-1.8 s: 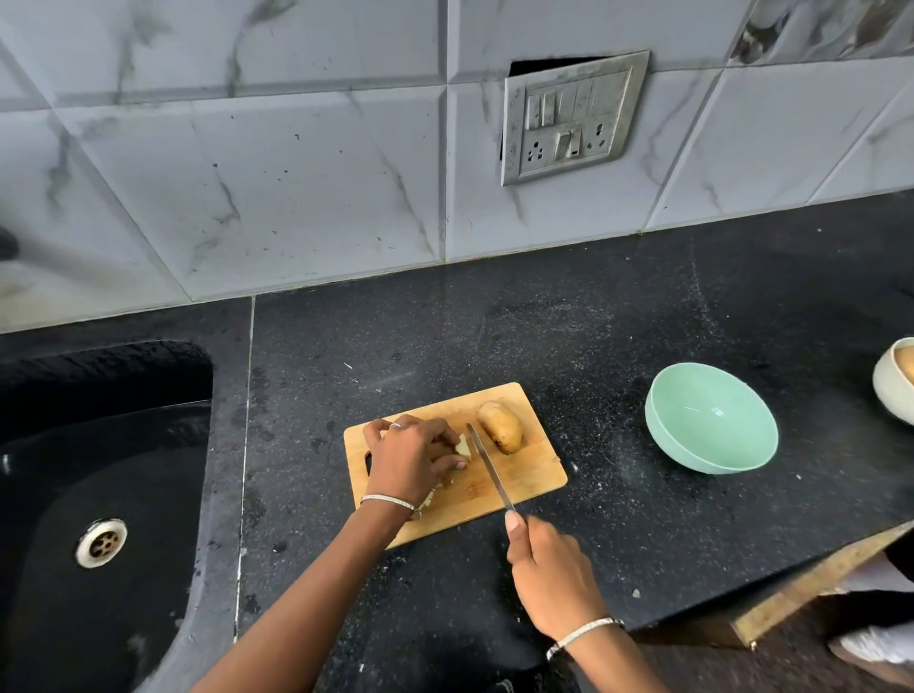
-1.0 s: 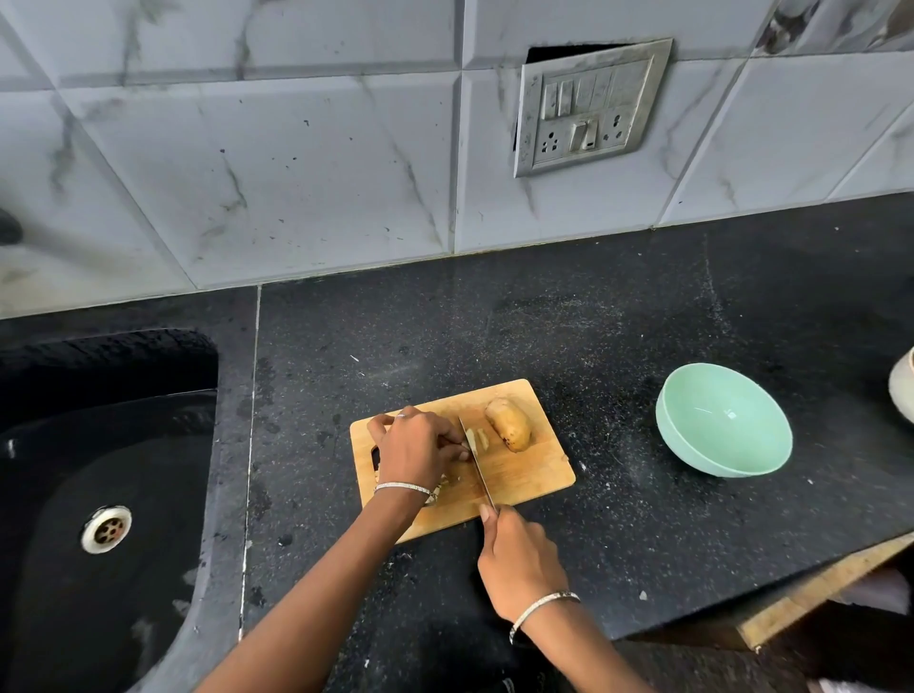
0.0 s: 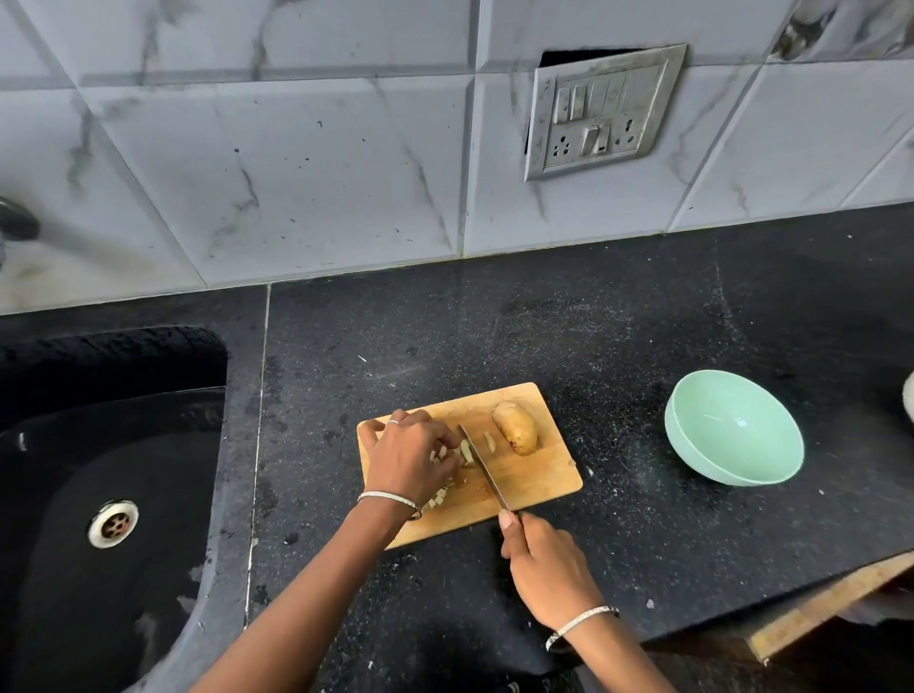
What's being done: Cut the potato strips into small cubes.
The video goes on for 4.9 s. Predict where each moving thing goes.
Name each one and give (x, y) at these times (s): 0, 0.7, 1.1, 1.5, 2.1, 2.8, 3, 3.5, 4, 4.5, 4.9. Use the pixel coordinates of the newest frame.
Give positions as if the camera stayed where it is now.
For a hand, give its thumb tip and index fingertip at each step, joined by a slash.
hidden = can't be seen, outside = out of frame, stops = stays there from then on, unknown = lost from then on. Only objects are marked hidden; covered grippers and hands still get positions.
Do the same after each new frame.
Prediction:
kitchen knife: (494, 487) (498, 493) (501, 486) (505, 483) (512, 482) (505, 482) (505, 482) (506, 479) (497, 487) (501, 481) (498, 474)
cut potato strips and cubes: (463, 453) (468, 454) (468, 452) (468, 454) (459, 452) (448, 460) (448, 459) (448, 460) (443, 469) stops
left hand: (458, 447)/(455, 441) (470, 461)/(460, 463) (465, 458)/(453, 451) (459, 440)/(456, 444) (448, 440)/(456, 439) (447, 451)/(450, 438) (449, 448)/(454, 440) (451, 451)/(439, 447) (453, 449)/(449, 446) (445, 449)/(446, 443) (445, 442)/(448, 440)
right hand: (505, 507)/(504, 542) (509, 515)/(507, 553) (513, 509)/(509, 541) (518, 507)/(514, 540) (526, 510)/(524, 543) (518, 510)/(520, 542) (518, 510)/(521, 542) (519, 506)/(519, 534) (510, 512)/(513, 541) (511, 506)/(511, 535) (508, 495)/(511, 530)

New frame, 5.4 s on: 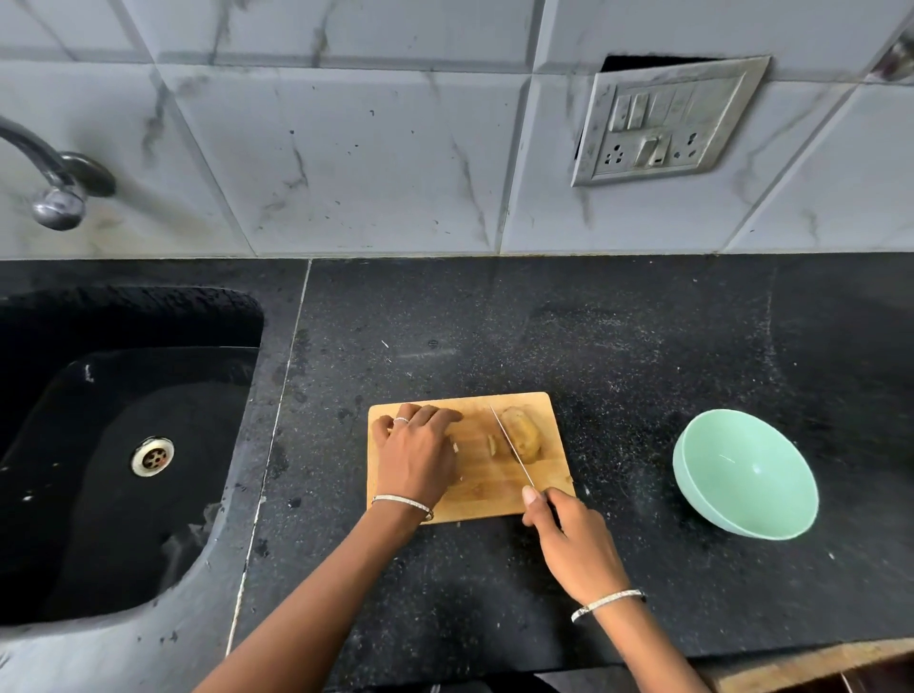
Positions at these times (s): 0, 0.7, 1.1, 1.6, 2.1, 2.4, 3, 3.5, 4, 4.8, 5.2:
kitchen knife: (523, 467) (521, 485) (505, 479) (502, 480) (496, 480) (496, 482) (532, 491) (519, 478) (527, 472) (502, 467) (511, 483)
cut potato strips and cubes: (454, 449) (478, 452) (475, 452) (477, 453) (475, 451) (476, 450) (477, 447) (474, 449) (467, 456) (457, 461) (469, 452)
left hand: (444, 437)/(457, 421) (485, 449)/(484, 428) (482, 448)/(476, 430) (480, 443)/(475, 436) (476, 441)/(473, 439) (472, 442)/(473, 439) (472, 440)/(478, 422) (463, 425)/(463, 426) (474, 446)/(473, 440) (468, 437)/(466, 439) (477, 442)/(473, 435)
right hand: (529, 485)/(527, 519) (529, 507)/(525, 541) (516, 500)/(507, 530) (511, 499)/(506, 533) (502, 498)/(499, 524) (504, 502)/(503, 531) (552, 513)/(555, 553) (529, 497)/(529, 533) (537, 488)/(532, 536) (512, 489)/(509, 532) (523, 508)/(516, 548)

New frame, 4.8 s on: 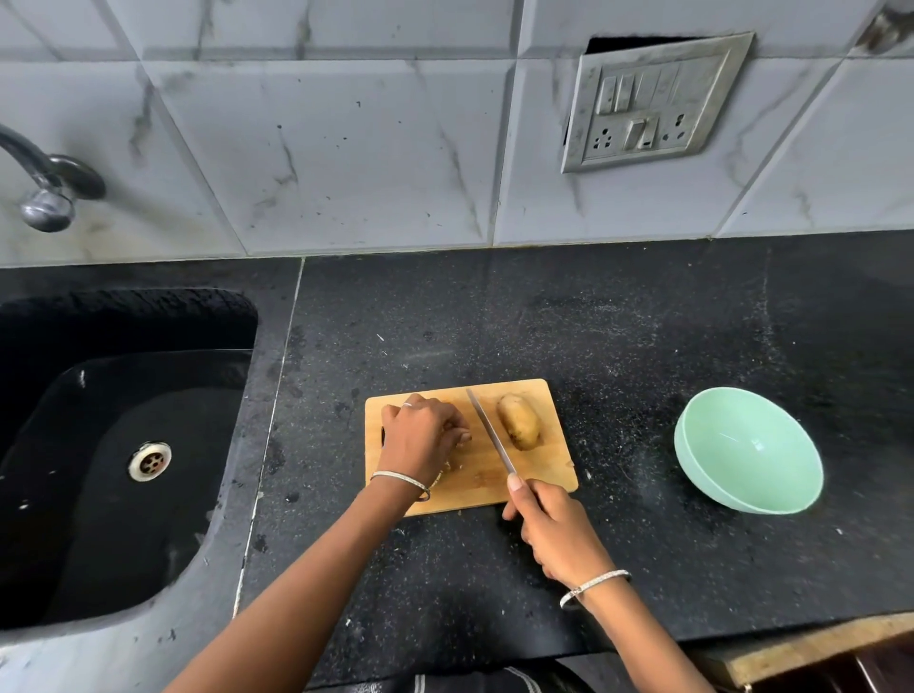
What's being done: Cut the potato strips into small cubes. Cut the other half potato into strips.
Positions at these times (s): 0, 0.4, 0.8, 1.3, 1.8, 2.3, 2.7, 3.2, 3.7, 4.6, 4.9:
kitchen knife: (501, 451) (511, 468) (502, 472) (496, 465) (516, 466) (474, 460) (482, 468) (476, 469) (498, 458) (561, 458) (535, 460)
unpeeled potato half: (518, 420) (518, 420) (518, 420) (518, 420) (518, 420) (518, 420) (518, 420) (518, 420) (518, 420) (511, 419) (485, 428)
cut potato strips and cubes: (456, 449) (468, 440) (470, 440) (466, 441) (433, 450) (418, 454) (422, 455) (420, 454) (419, 451) (405, 442) (405, 442)
left hand: (466, 424)/(464, 427) (476, 430)/(472, 423) (470, 427)/(469, 424) (466, 429)/(464, 430) (423, 414)/(436, 413) (419, 438)/(413, 417) (449, 461)/(439, 453) (436, 430)/(426, 417) (401, 427)/(405, 418) (527, 445)/(504, 396) (500, 456)/(486, 409)
right hand: (512, 473)/(511, 517) (524, 492)/(518, 533) (513, 493)/(509, 528) (505, 485)/(507, 514) (526, 487)/(528, 517) (484, 477)/(483, 516) (494, 487)/(494, 524) (489, 491)/(493, 535) (514, 486)/(515, 530) (569, 481)/(563, 521) (546, 484)/(541, 522)

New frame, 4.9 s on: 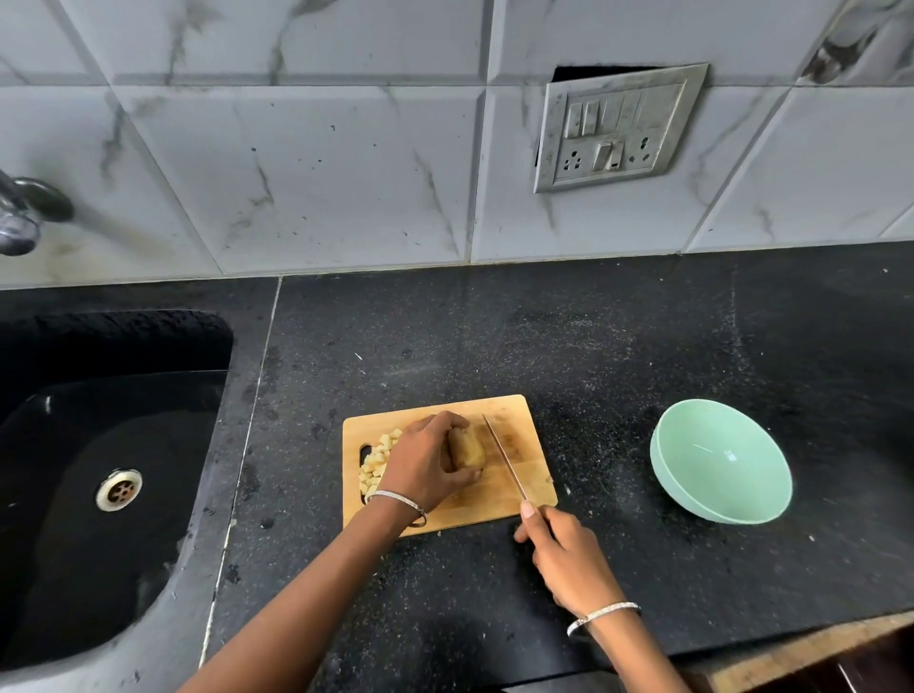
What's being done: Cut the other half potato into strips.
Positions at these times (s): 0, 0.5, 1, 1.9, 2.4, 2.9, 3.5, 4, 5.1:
kitchen knife: (514, 477) (503, 467) (484, 444) (492, 479) (497, 487) (501, 494) (495, 486) (541, 532) (507, 476)
left hand: (479, 474)/(465, 427) (480, 474)/(475, 428) (477, 474)/(473, 430) (476, 474)/(470, 431) (471, 472)/(493, 423) (478, 473)/(496, 450) (469, 471)/(493, 449) (478, 473)/(493, 450) (483, 481)/(474, 425)
right hand: (525, 501)/(521, 541) (517, 489)/(506, 525) (495, 464)/(493, 487) (500, 496)/(507, 512) (508, 509)/(509, 525) (512, 521)/(514, 541) (501, 512)/(505, 525) (564, 569)/(562, 604) (520, 495)/(514, 526)

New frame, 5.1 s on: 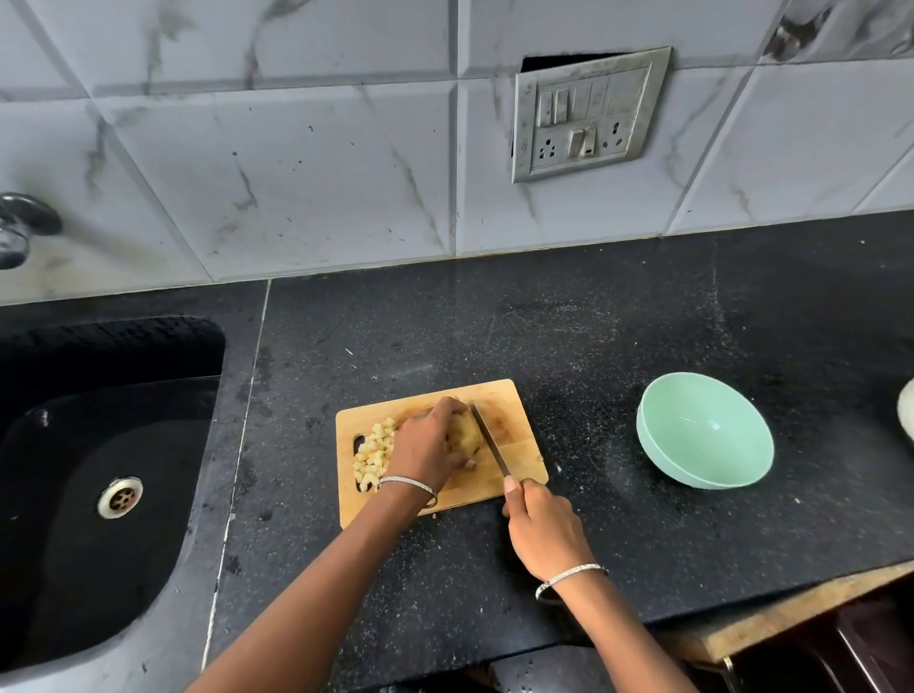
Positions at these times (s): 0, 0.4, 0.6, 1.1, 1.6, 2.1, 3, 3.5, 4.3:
kitchen knife: (497, 456) (493, 444) (492, 447) (493, 457) (491, 462) (521, 506) (476, 426) (497, 481) (484, 450)
right hand: (510, 473)/(507, 505) (506, 462)/(508, 491) (501, 466)/(509, 492) (500, 473)/(505, 502) (495, 477)/(503, 496) (547, 524)/(556, 557) (479, 445)/(488, 458) (499, 498)/(510, 521) (491, 467)/(500, 487)

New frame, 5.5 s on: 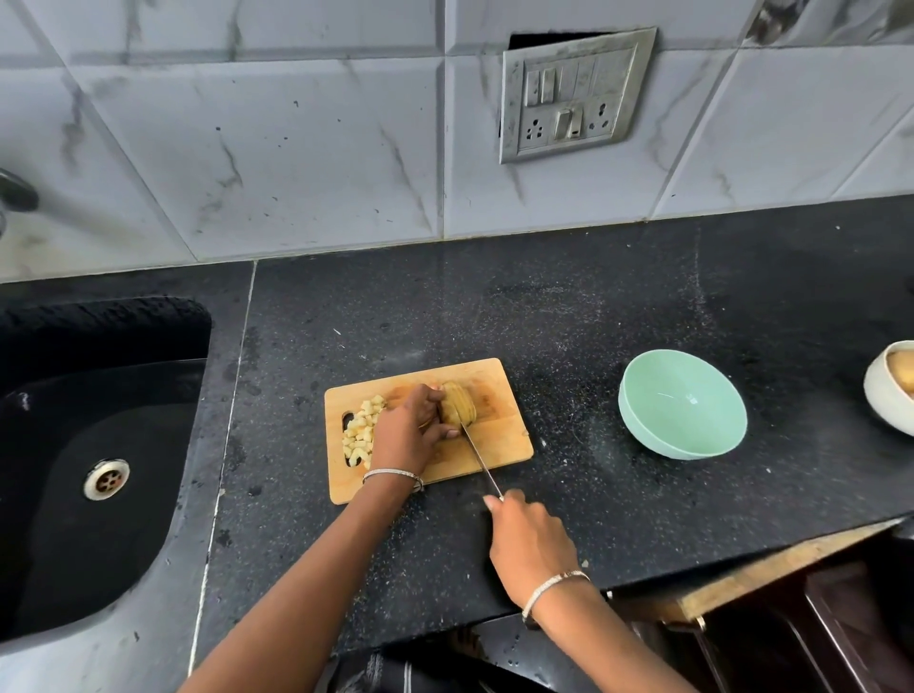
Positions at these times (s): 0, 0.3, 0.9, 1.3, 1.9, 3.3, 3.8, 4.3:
kitchen knife: (484, 469) (484, 437) (468, 438) (454, 413) (462, 433) (461, 436) (461, 447) (487, 466)
left hand: (455, 432)/(441, 400) (457, 434)/(443, 402) (453, 434)/(441, 399) (444, 429)/(442, 403) (439, 429)/(437, 407) (446, 431)/(446, 416) stops
right hand: (490, 491)/(504, 506) (498, 458)/(507, 478) (473, 456)/(485, 469) (455, 428)/(468, 439) (465, 448)/(479, 457) (465, 453)/(478, 467) (465, 462)/(482, 469) (503, 487)/(516, 520)

